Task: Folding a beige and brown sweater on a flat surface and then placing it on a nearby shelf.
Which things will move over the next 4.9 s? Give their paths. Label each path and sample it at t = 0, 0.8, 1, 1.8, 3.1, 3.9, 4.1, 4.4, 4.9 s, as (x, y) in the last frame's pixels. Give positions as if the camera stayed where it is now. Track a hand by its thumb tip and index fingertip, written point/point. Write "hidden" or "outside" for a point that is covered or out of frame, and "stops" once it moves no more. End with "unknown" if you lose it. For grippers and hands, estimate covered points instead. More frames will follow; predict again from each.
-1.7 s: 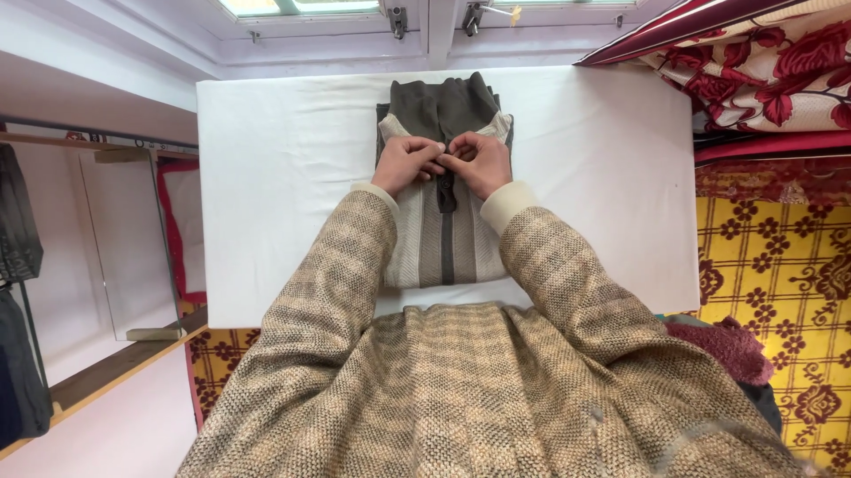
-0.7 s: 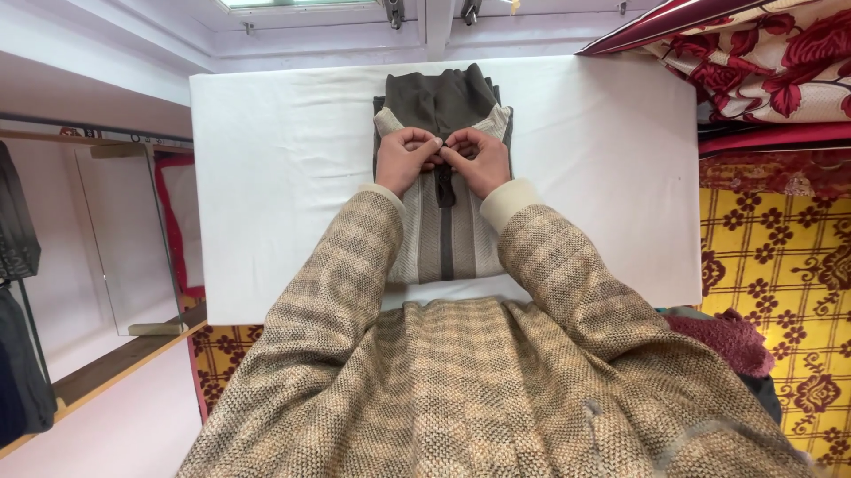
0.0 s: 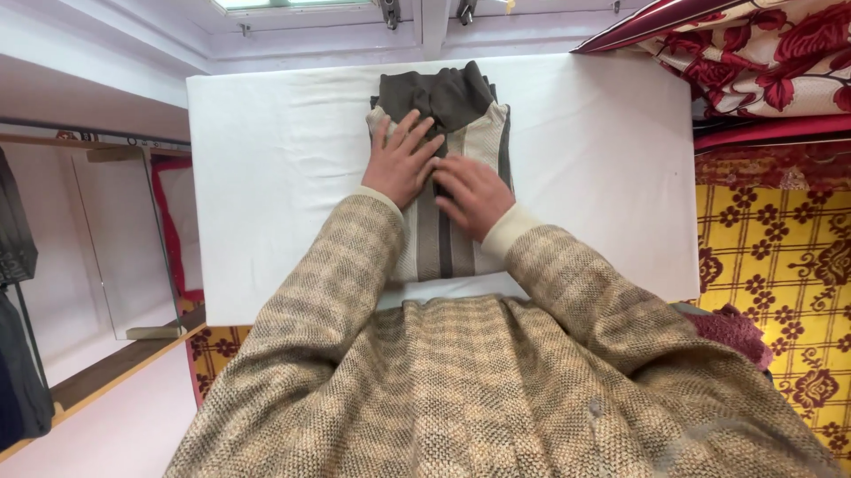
left hand: (438, 154)/(440, 137) (398, 207)/(382, 170) (390, 145)/(390, 125) (418, 102)/(416, 119) (377, 133)/(380, 129) (393, 128)/(379, 150) (393, 124)/(370, 115) (382, 108)/(379, 112) (373, 106)/(380, 116)
right hand: (433, 197)/(432, 172) (479, 226)/(484, 184) (479, 157)/(475, 131) (453, 96)/(454, 105) (452, 108)/(449, 106) (488, 128)/(506, 148) (476, 121)/(491, 107) (489, 102)/(495, 98) (511, 90)/(506, 97)

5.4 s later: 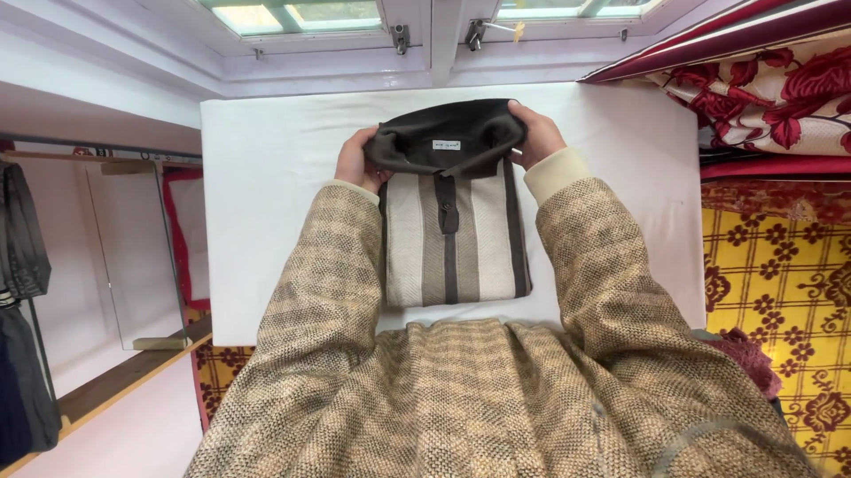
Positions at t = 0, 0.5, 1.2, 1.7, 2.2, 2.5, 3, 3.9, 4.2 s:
left hand: (376, 127)/(383, 135) (373, 136)/(379, 139) (393, 113)/(387, 108) (400, 129)/(403, 115) (433, 182)/(431, 168) (388, 140)/(388, 129) (395, 149)/(388, 137) (436, 183)/(427, 149) (461, 157)/(471, 136)
right hand: (508, 100)/(502, 109) (515, 107)/(505, 114) (504, 108)/(499, 98) (480, 131)/(478, 120) (467, 180)/(462, 165) (493, 142)/(491, 126) (500, 140)/(502, 123) (462, 185)/(463, 162) (492, 95)/(504, 97)

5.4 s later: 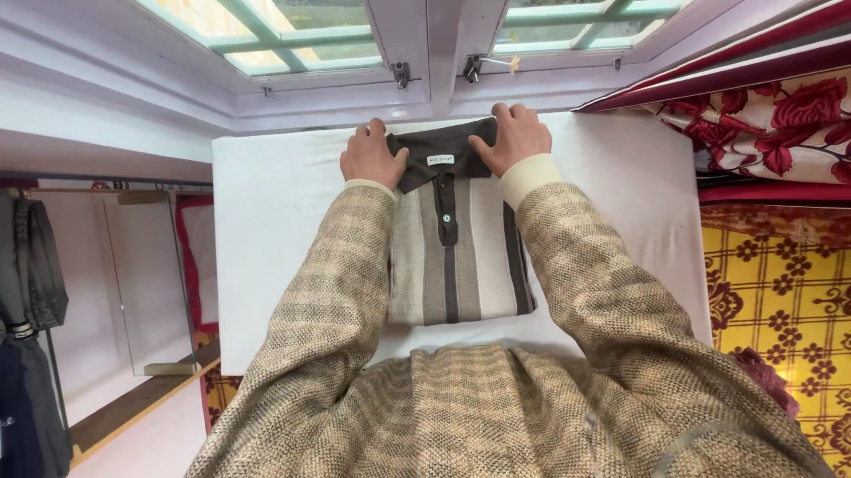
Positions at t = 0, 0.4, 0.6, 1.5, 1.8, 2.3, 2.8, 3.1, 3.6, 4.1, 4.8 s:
left hand: (406, 151)/(383, 133) (400, 177)/(390, 154) (387, 253)/(399, 227) (400, 273)/(404, 252) (398, 254)/(400, 250) (392, 224)/(393, 224) (424, 257)/(425, 244) (407, 245)/(409, 239) (402, 241)/(404, 235) (472, 252)/(482, 243) (462, 199)/(465, 193)
right hand: (473, 139)/(496, 112) (501, 166)/(511, 136) (513, 249)/(506, 220) (505, 273)/(507, 265) (513, 245)/(514, 246) (512, 216)/(515, 216) (498, 268)/(504, 252) (515, 270)/(510, 255) (523, 252)/(511, 242) (520, 251)/(515, 248) (512, 230)/(515, 213)

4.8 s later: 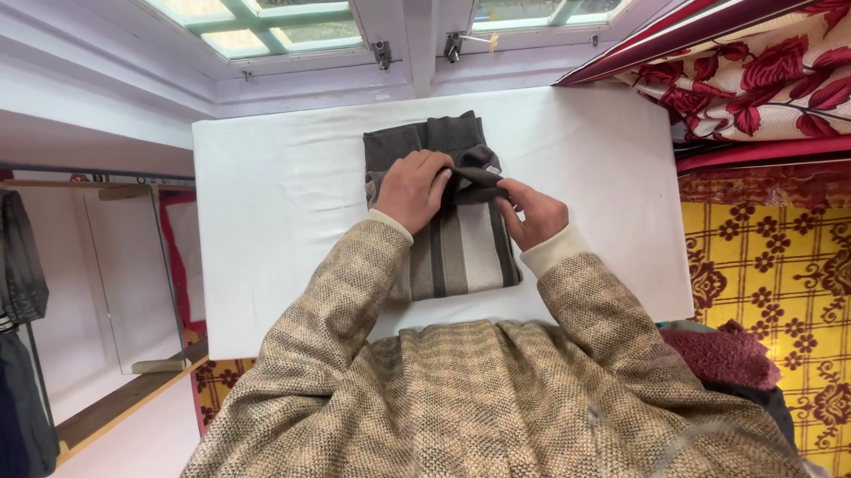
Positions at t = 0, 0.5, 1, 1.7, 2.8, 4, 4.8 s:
left hand: (448, 170)/(451, 164) (433, 104)/(442, 94) (367, 153)/(393, 155) (388, 129)/(388, 121) (421, 196)/(407, 156) (467, 164)/(468, 159) (457, 110)/(462, 109)
right hand: (499, 200)/(501, 182) (487, 139)/(488, 132) (474, 128)/(463, 121) (462, 136)/(458, 102) (461, 186)/(472, 143) (493, 120)/(493, 112) (483, 158)/(491, 141)

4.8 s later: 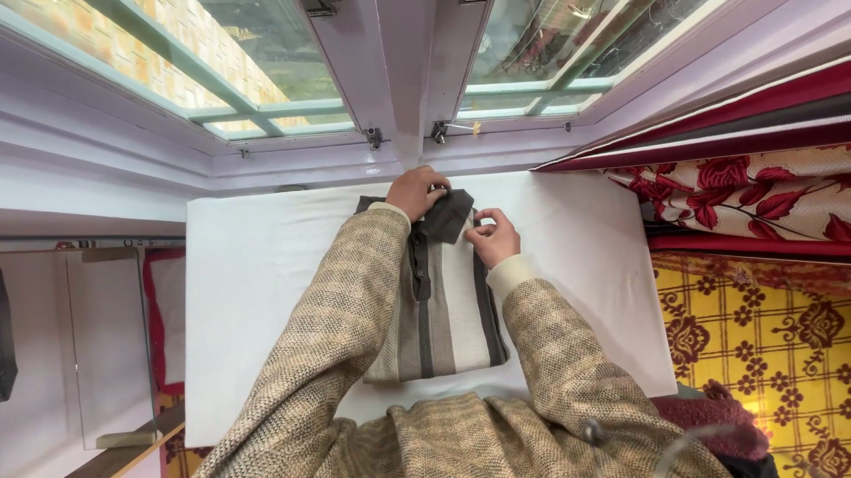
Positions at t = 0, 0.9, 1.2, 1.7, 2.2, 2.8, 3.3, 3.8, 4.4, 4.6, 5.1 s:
left hand: (444, 190)/(449, 189) (446, 196)/(455, 190) (439, 182)/(447, 172) (360, 210)/(376, 191) (359, 227)/(357, 205) (362, 210)/(364, 223) (355, 215)/(348, 210) (361, 207)/(352, 204) (353, 212)/(349, 201) (359, 204)/(380, 190) (362, 186)/(374, 196)
right hand: (469, 237)/(476, 220) (463, 238)/(466, 241) (472, 232)/(482, 231) (384, 250)/(384, 233) (384, 259)/(383, 252) (381, 267)/(371, 262) (382, 268)/(373, 264) (384, 267)/(376, 264) (388, 274)/(389, 273) (392, 248)/(398, 230) (399, 250)/(406, 249)

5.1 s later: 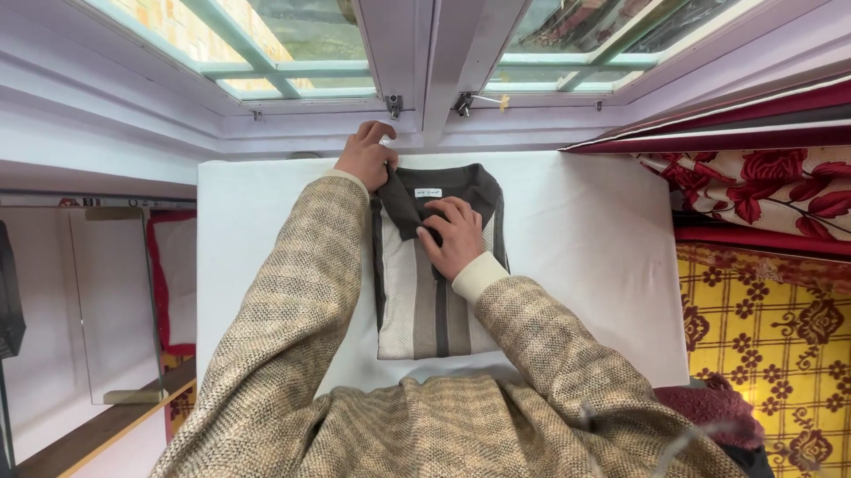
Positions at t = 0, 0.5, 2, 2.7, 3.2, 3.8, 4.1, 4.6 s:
left hand: (381, 160)/(393, 171) (391, 168)/(399, 161) (409, 236)/(413, 230) (438, 223)/(432, 202) (437, 269)/(425, 227) (392, 178)/(383, 176) (398, 178)/(396, 171) (447, 270)/(436, 225)
right hand: (420, 229)/(426, 228) (426, 225)/(434, 196) (448, 234)/(447, 224) (455, 205)/(463, 193) (443, 273)/(445, 229) (403, 252)/(417, 217) (417, 211)/(428, 203) (460, 265)/(471, 223)

